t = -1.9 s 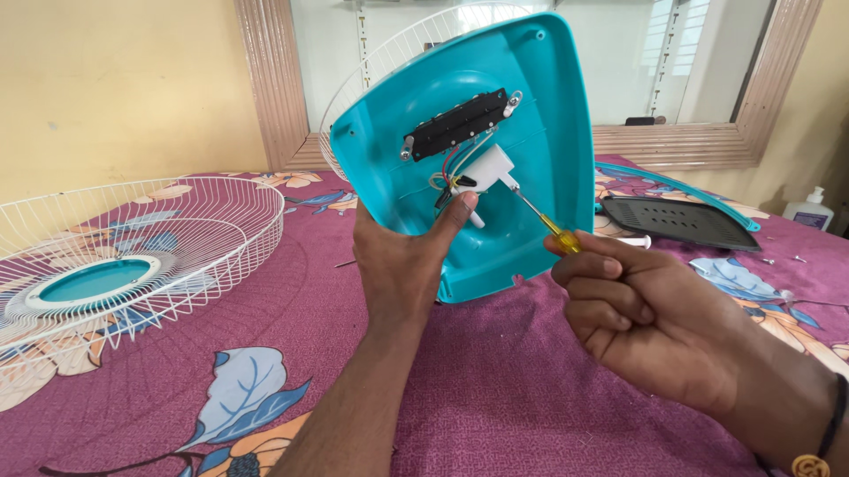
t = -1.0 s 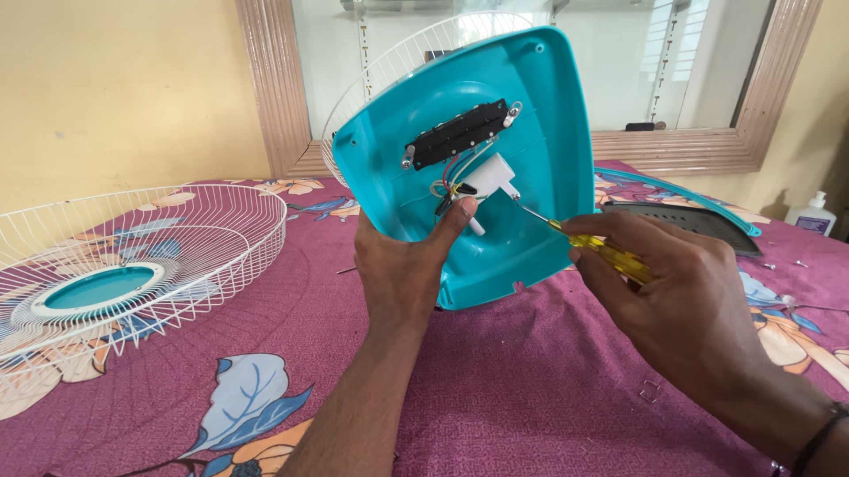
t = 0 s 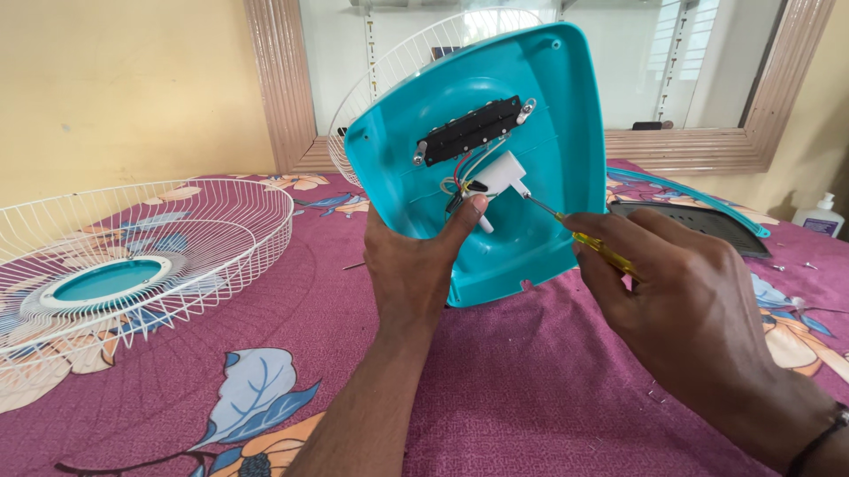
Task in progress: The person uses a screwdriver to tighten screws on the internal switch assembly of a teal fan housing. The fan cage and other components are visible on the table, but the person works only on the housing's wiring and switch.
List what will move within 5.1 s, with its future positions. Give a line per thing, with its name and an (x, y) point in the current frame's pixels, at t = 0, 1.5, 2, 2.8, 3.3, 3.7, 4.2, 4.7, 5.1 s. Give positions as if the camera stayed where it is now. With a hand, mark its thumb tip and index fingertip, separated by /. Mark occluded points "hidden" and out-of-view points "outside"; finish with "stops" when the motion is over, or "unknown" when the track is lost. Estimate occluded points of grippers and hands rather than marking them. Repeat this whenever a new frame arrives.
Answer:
yellow-handled screwdriver: (589, 240) (574, 244) (592, 241) (598, 237) (593, 235) (587, 240) (575, 233) (583, 242) (606, 231)
right hand: (579, 257)/(571, 219) (604, 248)/(602, 254) (609, 230)/(602, 248) (591, 257)/(589, 225) (589, 253)/(587, 220) (577, 255)/(571, 219) (582, 237)/(567, 237) (615, 232)/(575, 243) (594, 249)/(610, 229)

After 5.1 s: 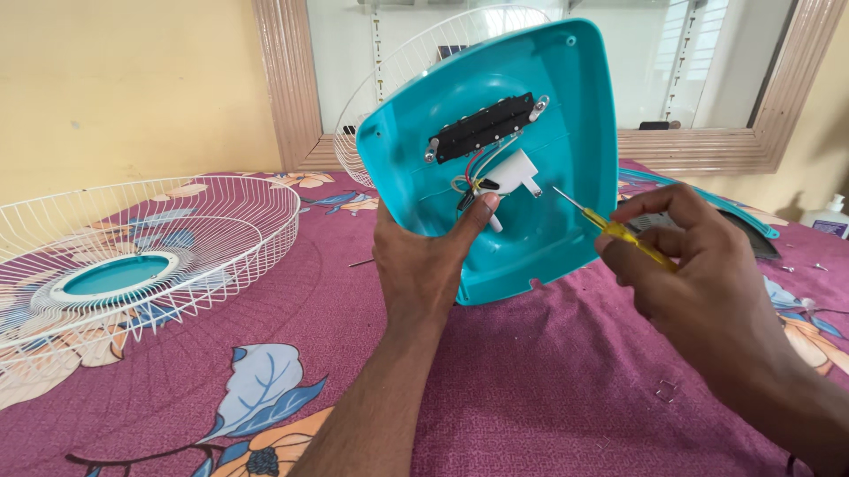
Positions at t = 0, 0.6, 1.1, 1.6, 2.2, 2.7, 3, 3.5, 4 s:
yellow-handled screwdriver: (616, 231) (607, 232) (607, 232) (600, 234) (585, 244) (606, 238) (600, 238) (599, 235) (590, 241)
right hand: (604, 248)/(620, 228) (605, 250)/(611, 218) (603, 249)/(608, 215) (591, 241)/(603, 227) (611, 242)/(608, 258) (621, 234)/(614, 236) (598, 261)/(603, 233) (592, 248)/(604, 225) (582, 249)/(584, 225)

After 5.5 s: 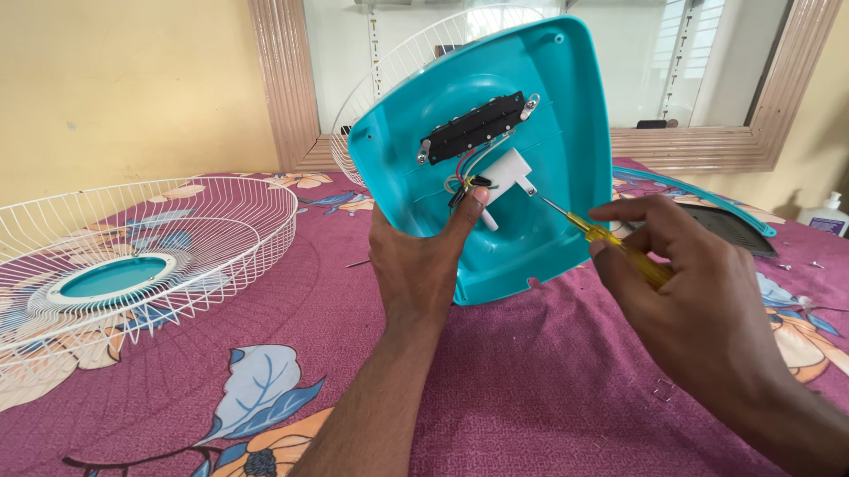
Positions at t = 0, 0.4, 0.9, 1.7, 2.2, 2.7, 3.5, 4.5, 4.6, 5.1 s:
right hand: (603, 256)/(608, 219) (594, 258)/(591, 217) (594, 254)/(589, 218) (588, 244)/(577, 211) (601, 240)/(586, 227) (614, 225)/(585, 240) (598, 249)/(599, 220) (583, 242)/(579, 212) (582, 244)/(580, 214) (589, 237)/(582, 228)

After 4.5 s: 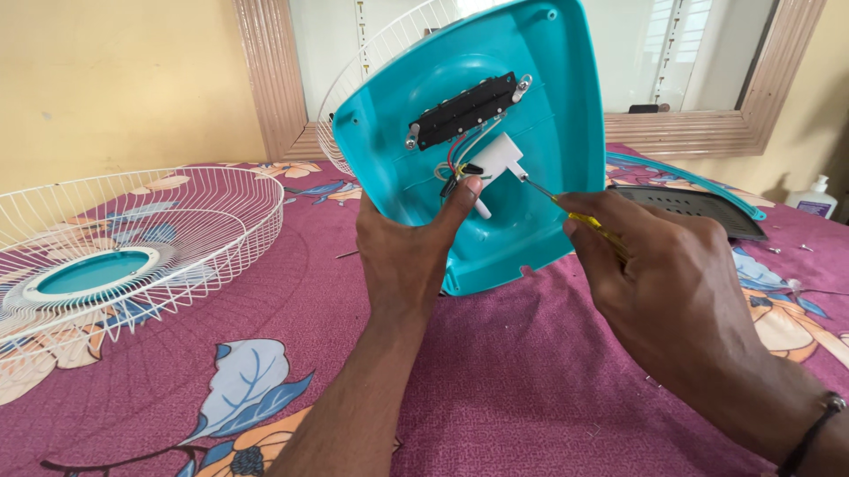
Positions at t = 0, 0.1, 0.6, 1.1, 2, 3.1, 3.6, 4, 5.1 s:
left hand: (475, 183)/(431, 166) (477, 180)/(433, 163) (478, 183)/(429, 170) (477, 180)/(434, 162) (475, 182)/(429, 169) (476, 181)/(426, 165) (475, 183)/(431, 168) (470, 162)/(353, 126) (475, 176)/(435, 138)
right hand: (572, 229)/(568, 199) (571, 231)/(568, 200) (578, 223)/(571, 214) (579, 218)/(566, 219) (573, 238)/(577, 197) (578, 229)/(576, 198) (576, 223)/(573, 197) (573, 225)/(568, 195) (574, 219)/(565, 197)

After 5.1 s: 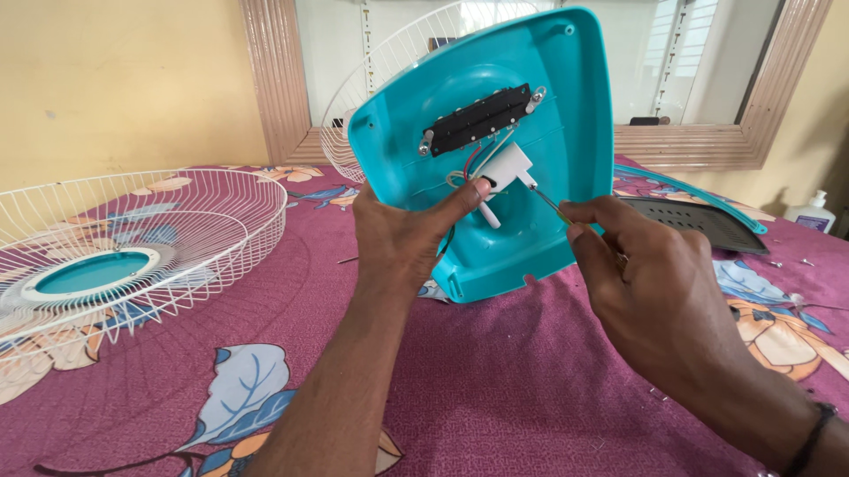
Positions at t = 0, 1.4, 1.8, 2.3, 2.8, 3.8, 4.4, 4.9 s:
yellow-handled screwdriver: (580, 225) (580, 227) (581, 223) (574, 221) (562, 217) (554, 227) (544, 240) (543, 208)
teal fan base housing: (492, 154) (477, 148) (473, 145) (471, 142) (467, 140) (459, 137) (439, 144) (426, 146)
left hand: (484, 190)/(445, 151) (461, 170)/(421, 144) (454, 169)/(411, 141) (451, 170)/(409, 147) (446, 168)/(407, 141) (441, 163)/(409, 140) (416, 165)/(378, 134) (400, 168)/(365, 138)
right hand: (582, 235)/(572, 213) (600, 232)/(578, 236) (573, 238)/(565, 216) (566, 231)/(561, 218) (564, 230)/(568, 214) (568, 198)/(523, 229) (546, 210)/(518, 241) (536, 224)/(541, 205)

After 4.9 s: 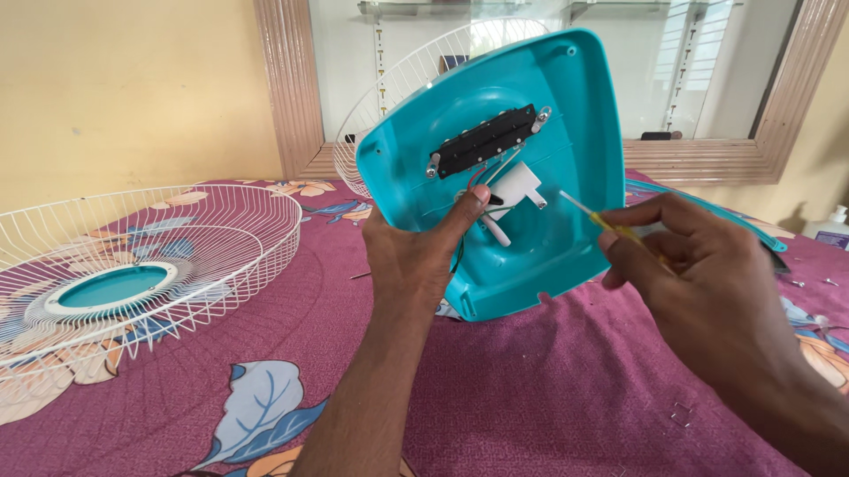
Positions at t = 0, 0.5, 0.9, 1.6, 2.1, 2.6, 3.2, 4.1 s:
yellow-handled screwdriver: (614, 231) (614, 242) (611, 242) (589, 241) (584, 249) (619, 253) (616, 243) (594, 240)
right hand: (610, 245)/(610, 227) (604, 258)/(603, 224) (599, 258)/(599, 226) (579, 244)/(590, 232) (598, 234)/(601, 253) (629, 232)/(607, 251) (592, 251)/(597, 210) (582, 252)/(578, 221)

